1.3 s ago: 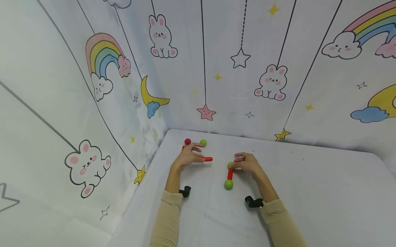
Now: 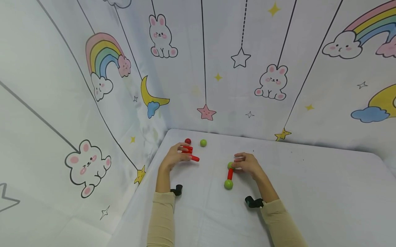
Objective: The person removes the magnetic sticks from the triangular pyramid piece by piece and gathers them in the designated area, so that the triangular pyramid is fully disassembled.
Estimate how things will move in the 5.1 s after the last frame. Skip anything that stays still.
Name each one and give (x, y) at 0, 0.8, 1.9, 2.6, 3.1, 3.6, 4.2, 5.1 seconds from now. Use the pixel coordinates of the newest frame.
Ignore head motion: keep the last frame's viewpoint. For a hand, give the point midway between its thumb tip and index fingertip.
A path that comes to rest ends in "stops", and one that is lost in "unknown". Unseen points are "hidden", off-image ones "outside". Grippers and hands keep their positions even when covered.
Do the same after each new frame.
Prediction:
red magnetic stick: (194, 158) (189, 159) (184, 161) stops
green magnetic ball: (228, 185) (228, 185) (227, 184) (226, 184) (223, 181) (218, 167) stops
green magnetic ball: (231, 165) (231, 165) (231, 165) (232, 167) (237, 168) stops
left hand: (191, 151) (185, 153) (180, 155) (179, 153) (178, 152) (178, 152) (182, 148) (200, 150)

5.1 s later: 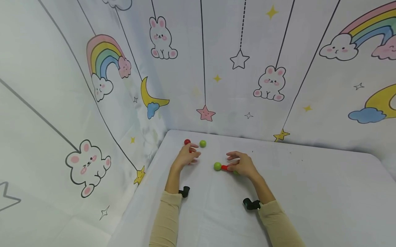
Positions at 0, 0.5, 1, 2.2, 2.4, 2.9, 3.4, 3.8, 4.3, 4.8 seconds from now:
green magnetic ball: (217, 166) (216, 167) (215, 168) (214, 171) (214, 170) (214, 170) (205, 165) (205, 161) (205, 154) (205, 148)
left hand: (200, 151) (208, 156) (213, 159) (217, 165) (217, 165) (217, 165) (208, 159) (208, 156) (206, 149) (207, 144)

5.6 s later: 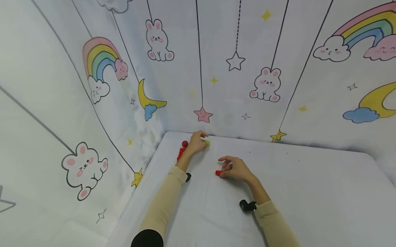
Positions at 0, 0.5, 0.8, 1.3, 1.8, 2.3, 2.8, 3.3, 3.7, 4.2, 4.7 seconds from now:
left hand: (208, 141) (213, 141) (214, 142) (213, 143) (213, 145) (215, 154) (220, 164) (220, 167) (218, 166) stops
right hand: (220, 169) (221, 169) (221, 169) (221, 169) (221, 169) (221, 168) (222, 168) (224, 168) (232, 166) (227, 168) (227, 168)

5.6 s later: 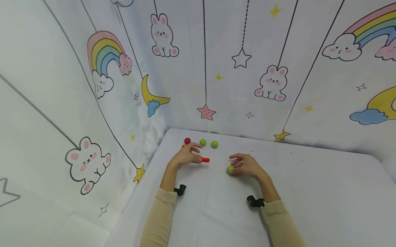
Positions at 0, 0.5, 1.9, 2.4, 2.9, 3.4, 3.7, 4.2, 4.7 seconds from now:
red magnetic stick: (204, 160) (197, 160) (183, 163) stops
green magnetic ball: (230, 169) (230, 170) (230, 169) (230, 170) (230, 168) (226, 156) (225, 150) (222, 144) (220, 145)
left hand: (203, 154) (197, 154) (180, 157) (181, 158) (180, 158) (181, 157) (182, 157) (181, 156) (179, 155)
right hand: (231, 165) (232, 165) (231, 164) (232, 164) (231, 163) (227, 152) (226, 148) (223, 143) (221, 143)

